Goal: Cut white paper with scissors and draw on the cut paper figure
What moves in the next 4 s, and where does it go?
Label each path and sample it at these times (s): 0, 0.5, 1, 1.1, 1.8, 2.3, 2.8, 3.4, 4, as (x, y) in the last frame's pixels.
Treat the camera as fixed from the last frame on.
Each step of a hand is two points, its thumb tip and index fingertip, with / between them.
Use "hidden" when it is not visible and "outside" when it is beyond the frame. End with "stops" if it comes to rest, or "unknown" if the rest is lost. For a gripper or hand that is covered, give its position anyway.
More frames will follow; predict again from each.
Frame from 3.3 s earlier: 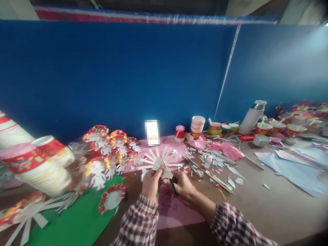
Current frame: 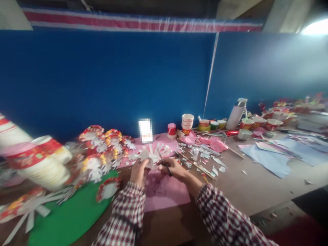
black-handled scissors: (164, 163) (166, 158) (167, 157) (168, 156) (167, 156) (162, 162) (168, 158) (165, 162) (163, 163)
small white paper piece: (151, 159) (157, 160) (158, 159) (159, 159) (157, 160) (151, 158) (155, 160) (152, 160) (148, 158)
left hand: (151, 160)/(150, 158) (159, 166)/(159, 158) (158, 166)/(159, 162) (156, 165)/(158, 162) (157, 164)/(157, 161) (151, 162)/(150, 161) (155, 163)/(155, 161) (152, 161)/(151, 159) (147, 159)/(146, 160)
right hand: (159, 169)/(158, 166) (161, 164)/(162, 159) (161, 161)/(162, 159) (162, 161)/(163, 159) (160, 162)/(160, 159) (156, 166)/(157, 164) (160, 160)/(163, 155) (158, 162)/(159, 159) (157, 164)/(158, 163)

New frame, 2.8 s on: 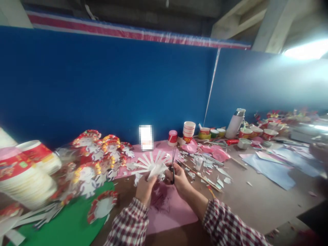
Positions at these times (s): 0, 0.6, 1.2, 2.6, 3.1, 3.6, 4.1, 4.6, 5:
black-handled scissors: (173, 168) (170, 173) (168, 175) (161, 179) stops
small white paper piece: (158, 170) (155, 171) (151, 168) (153, 171) stops
left hand: (158, 173)/(157, 171) (156, 171)/(154, 169) (150, 169)/(149, 170) (156, 173)/(155, 171) (157, 174)/(157, 171) stops
right hand: (165, 171)/(167, 165) (162, 173)/(163, 170) (162, 175)/(162, 174) (156, 187)/(156, 185) (156, 186)/(156, 183) stops

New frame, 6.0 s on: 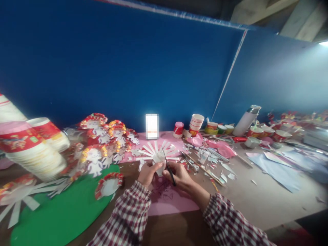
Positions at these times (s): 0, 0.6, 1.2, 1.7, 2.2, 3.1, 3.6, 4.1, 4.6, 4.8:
left hand: (163, 162)/(164, 162) (162, 162)/(163, 163) (162, 160)/(162, 162) (160, 161)/(159, 164) (161, 161)/(159, 164) (159, 163)/(156, 167) stops
right hand: (162, 174)/(167, 174) (163, 175)/(166, 174) (164, 175)/(167, 175) (163, 175)/(167, 176) (163, 176)/(166, 177) (163, 180)/(168, 180) (164, 182)/(167, 181) stops

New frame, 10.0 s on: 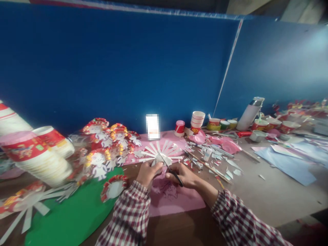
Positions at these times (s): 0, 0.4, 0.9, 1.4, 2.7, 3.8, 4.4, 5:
small white paper piece: (161, 160) (162, 160) (162, 160) (162, 162) (162, 163) (162, 164) (162, 167) (163, 166)

